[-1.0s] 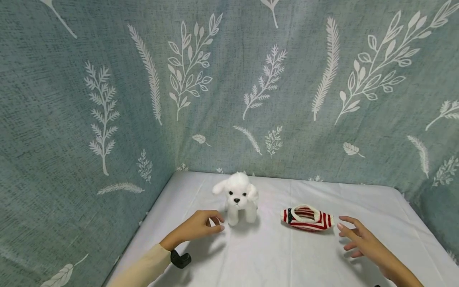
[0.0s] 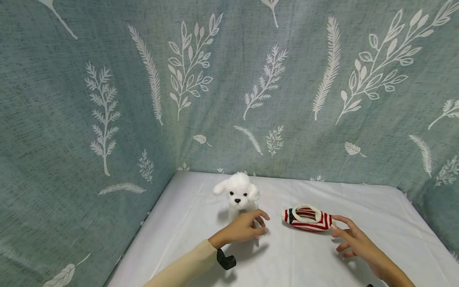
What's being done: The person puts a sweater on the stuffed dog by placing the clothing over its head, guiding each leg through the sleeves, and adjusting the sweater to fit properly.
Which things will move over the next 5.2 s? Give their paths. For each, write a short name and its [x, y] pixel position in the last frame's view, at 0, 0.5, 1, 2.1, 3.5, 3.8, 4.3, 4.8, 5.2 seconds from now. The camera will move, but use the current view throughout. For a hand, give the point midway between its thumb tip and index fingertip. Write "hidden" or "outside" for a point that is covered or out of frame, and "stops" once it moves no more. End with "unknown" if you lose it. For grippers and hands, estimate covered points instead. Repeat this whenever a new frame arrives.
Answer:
red and white striped sweater: [307, 219] [307, 219] [309, 219] [307, 220] [308, 218] [310, 216] [311, 209] [304, 195] [293, 189]
left hand: [262, 224] [275, 213] [283, 209] [289, 209] [287, 210] [289, 208] [289, 202] [280, 189] [270, 182]
right hand: [326, 219] [326, 217] [321, 213] [312, 211] [316, 213] [318, 212] [319, 205] [314, 193] [305, 187]

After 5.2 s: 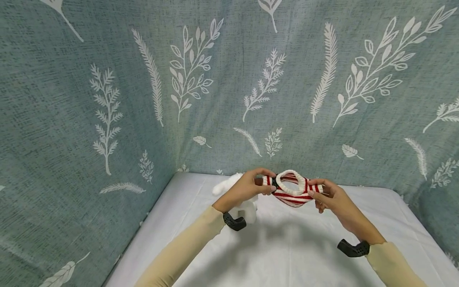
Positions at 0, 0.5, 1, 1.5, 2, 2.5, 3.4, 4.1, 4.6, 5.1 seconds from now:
red and white striped sweater: [291, 189] [278, 184] [262, 181] [249, 181] [239, 181] [236, 181] [237, 184] [239, 191] [244, 193] [250, 196]
left hand: [269, 182] [255, 178] [239, 176] [227, 176] [217, 177] [215, 178] [225, 173] [232, 182] [234, 185] [237, 187]
right hand: [303, 188] [288, 183] [272, 179] [259, 178] [249, 177] [245, 178] [237, 175] [236, 179] [243, 180] [251, 182]

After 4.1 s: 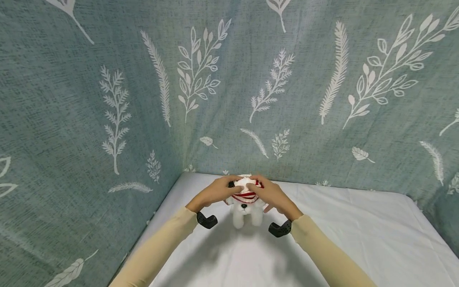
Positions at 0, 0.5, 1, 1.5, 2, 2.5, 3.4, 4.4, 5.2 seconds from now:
white stuffed dog: [246, 204] [251, 204] [257, 205] [257, 204] [257, 206] [256, 206] [258, 205] stops
red and white striped sweater: [245, 192] [250, 195] [256, 198] [257, 197] [257, 200] [256, 204] [259, 209] stops
left hand: [238, 183] [240, 186] [243, 189] [242, 190] [242, 190] [244, 192] stops
right hand: [242, 181] [249, 181] [257, 183] [258, 186] [259, 189] [257, 191] [260, 193] stops

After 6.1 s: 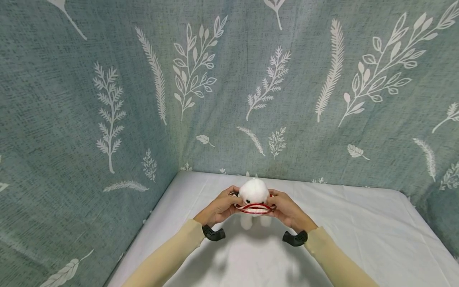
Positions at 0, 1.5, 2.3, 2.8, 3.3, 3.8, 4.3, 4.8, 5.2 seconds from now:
white stuffed dog: [255, 203] [255, 203] [255, 203] [254, 208] [255, 208] [256, 209] [256, 209] [264, 208] [267, 219]
red and white striped sweater: [255, 209] [255, 214] [256, 215] [259, 221] [260, 221] [260, 222] [260, 223] [264, 215] [268, 208]
left hand: [238, 198] [239, 201] [242, 199] [241, 202] [243, 205] [243, 204] [244, 207] [252, 202] [255, 204]
right hand: [257, 196] [255, 200] [257, 198] [256, 204] [258, 205] [259, 206] [257, 207] [264, 203] [267, 206]

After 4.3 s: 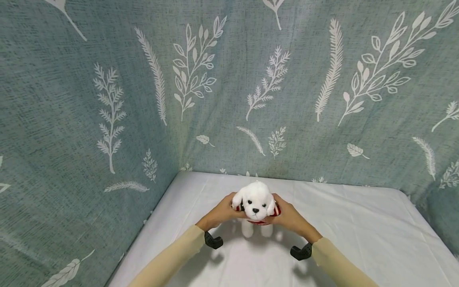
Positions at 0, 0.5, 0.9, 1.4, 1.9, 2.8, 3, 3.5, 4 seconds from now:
white stuffed dog: [256, 209] [264, 207] [267, 218] [269, 220] [269, 220] [273, 224] stops
red and white striped sweater: [260, 222] [265, 215] [268, 208] [270, 205] [271, 205] [280, 207] stops
left hand: [244, 207] [252, 202] [256, 204] [256, 204] [253, 204] [272, 219] [272, 218] [274, 215] [276, 214]
right hand: [257, 207] [264, 202] [267, 205] [268, 206] [268, 205] [276, 209] [277, 210] [277, 209] [281, 208]

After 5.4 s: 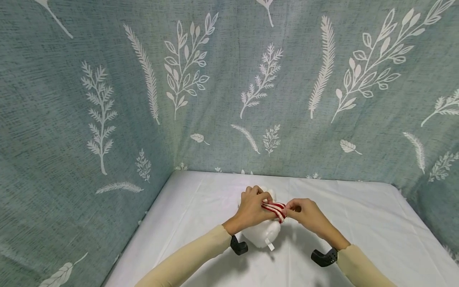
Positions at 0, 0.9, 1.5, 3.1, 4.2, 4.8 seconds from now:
left hand: [268, 210] [266, 211] [268, 208] [257, 211] [266, 211] [263, 210]
right hand: [277, 211] [282, 205] [279, 208] [284, 211] [286, 218] [288, 217]

